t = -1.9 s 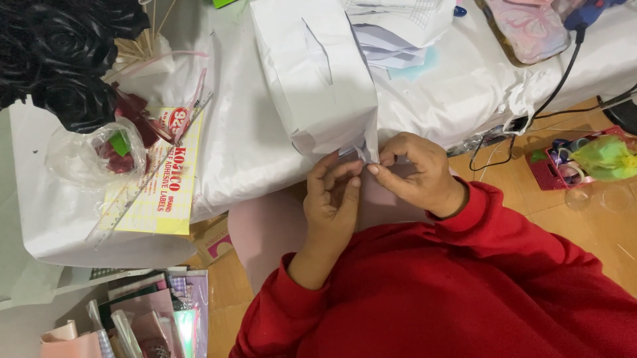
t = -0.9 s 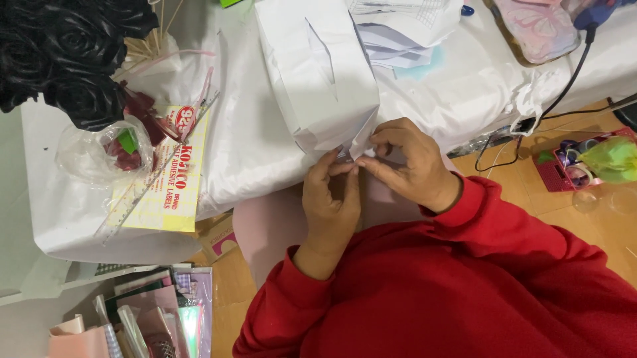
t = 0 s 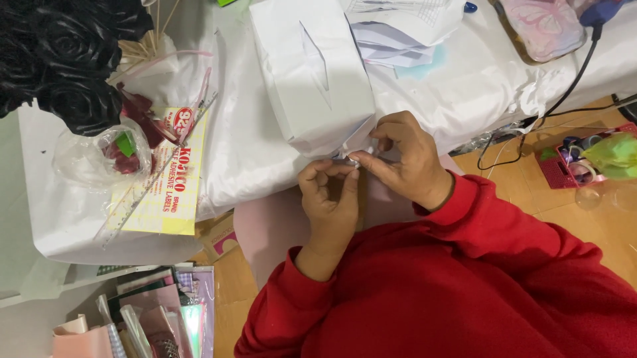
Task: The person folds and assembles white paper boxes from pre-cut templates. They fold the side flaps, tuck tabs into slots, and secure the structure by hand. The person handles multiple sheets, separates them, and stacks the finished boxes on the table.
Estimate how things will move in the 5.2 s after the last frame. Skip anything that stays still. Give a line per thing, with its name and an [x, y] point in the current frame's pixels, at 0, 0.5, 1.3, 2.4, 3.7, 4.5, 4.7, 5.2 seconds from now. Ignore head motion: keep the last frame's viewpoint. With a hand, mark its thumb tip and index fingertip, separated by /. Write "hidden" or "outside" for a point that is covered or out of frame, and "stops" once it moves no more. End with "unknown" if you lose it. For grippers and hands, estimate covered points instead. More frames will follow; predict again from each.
thin white tape backing strip: [354, 164] [354, 166] [359, 174] [373, 174] [545, 88] hidden hidden hidden
left hand: [352, 171]/[329, 162] [345, 174]/[328, 164] [354, 184]/[363, 188] [367, 209]/[345, 175] [394, 207]/[391, 175] [342, 183]/[333, 163] [346, 181]/[339, 163] [360, 182]/[361, 170]
right hand: [355, 151]/[375, 134] [356, 151]/[372, 132] [353, 149]/[370, 133] [382, 177]/[382, 173] [551, 85]/[573, 69] [439, 124]/[448, 115] [432, 132]/[442, 122] [360, 165]/[383, 131]

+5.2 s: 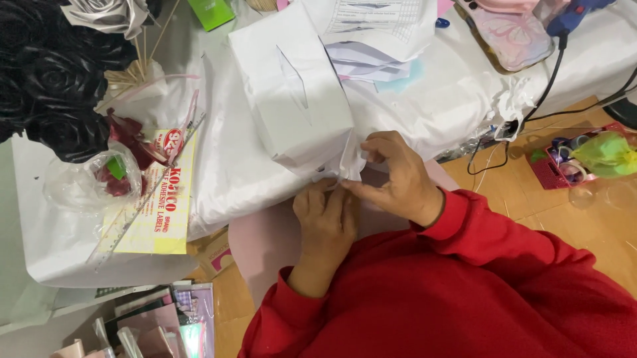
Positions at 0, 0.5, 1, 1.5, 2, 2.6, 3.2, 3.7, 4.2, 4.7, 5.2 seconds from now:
white paper box: [293, 89] [308, 96] [313, 96] [317, 96] [317, 94] [350, 116] [317, 99] [312, 103] [322, 112] [308, 124] [310, 119]
left hand: [349, 194]/[349, 182] [332, 197]/[333, 186] [321, 154]/[349, 130] [328, 136]/[358, 127] [303, 142]/[355, 107] [258, 106]/[281, 59] [206, 124]/[202, 99] [260, 157]/[245, 133] [289, 180]/[257, 146] [306, 183]/[264, 150] [308, 180]/[287, 159]
right hand: [347, 178]/[367, 145] [376, 160]/[389, 143] [383, 157]/[393, 140] [383, 158]/[394, 138] [372, 172]/[398, 136] [356, 191]/[425, 126] [368, 139]/[389, 55] [364, 116]/[370, 59] [379, 75]/[373, 42] [343, 155]/[341, 101] [335, 172]/[330, 141]

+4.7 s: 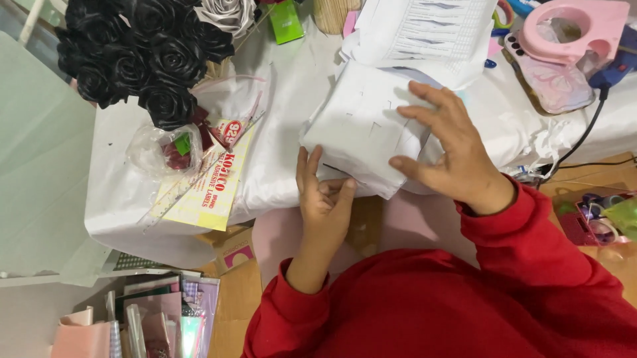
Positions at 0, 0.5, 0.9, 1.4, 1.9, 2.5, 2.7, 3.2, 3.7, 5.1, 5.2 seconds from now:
left hand: [352, 182]/[319, 147] [357, 177]/[341, 156] [361, 169]/[350, 165] [359, 172]/[354, 173] [370, 173]/[356, 171] [361, 171]/[358, 174] [360, 174]/[359, 176] [360, 176]/[362, 179] [357, 179]/[357, 181] [378, 185]/[342, 154] [383, 186]/[337, 159]
right hand: [392, 160]/[400, 112] [381, 175]/[382, 146] [381, 175]/[382, 148] [381, 173]/[380, 146] [380, 170]/[379, 145] [381, 172]/[380, 147] [381, 173]/[379, 148] [379, 168]/[380, 146] [384, 157]/[379, 146] [370, 181]/[372, 180] [372, 179]/[372, 178]

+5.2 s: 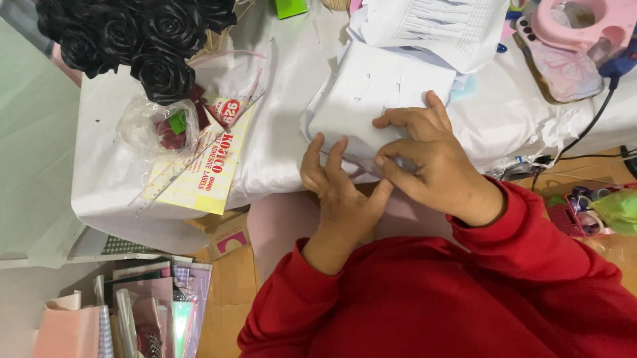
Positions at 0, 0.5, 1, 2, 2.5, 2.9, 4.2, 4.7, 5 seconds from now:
left hand: [388, 171]/[343, 140] [397, 173]/[330, 150] [369, 164]/[368, 154] [346, 156]/[371, 161] [349, 159]/[371, 165] [342, 161]/[363, 167] [331, 162]/[343, 163] [341, 165]/[348, 167] [341, 166]/[350, 171]
right hand: [379, 162]/[379, 162] [385, 166]/[378, 162] [396, 159]/[383, 159] [379, 165]/[386, 156] [379, 166]/[387, 160] [379, 162]/[387, 160] [378, 165]/[385, 156] [349, 148]/[367, 156] [350, 151]/[367, 161]

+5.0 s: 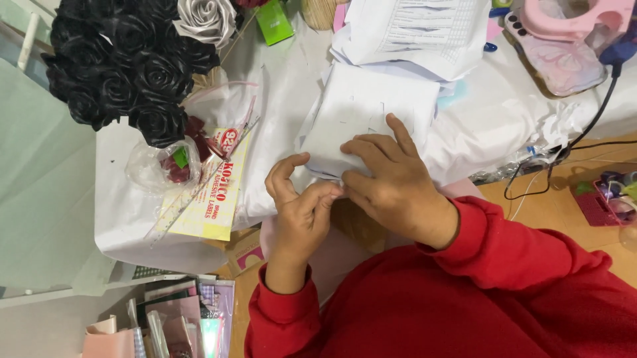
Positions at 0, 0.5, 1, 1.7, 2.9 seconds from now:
thin white tape backing strip: [339, 184] [335, 184] [333, 182] [305, 179] [564, 130]
left hand: [330, 190]/[341, 193] [329, 190]/[336, 193] [329, 188]/[331, 192] [301, 200]/[302, 188] [391, 178]/[389, 158]
right hand: [338, 174]/[356, 182] [345, 172]/[354, 179] [345, 170]/[354, 179] [330, 196]/[341, 161] [566, 130]/[586, 113]

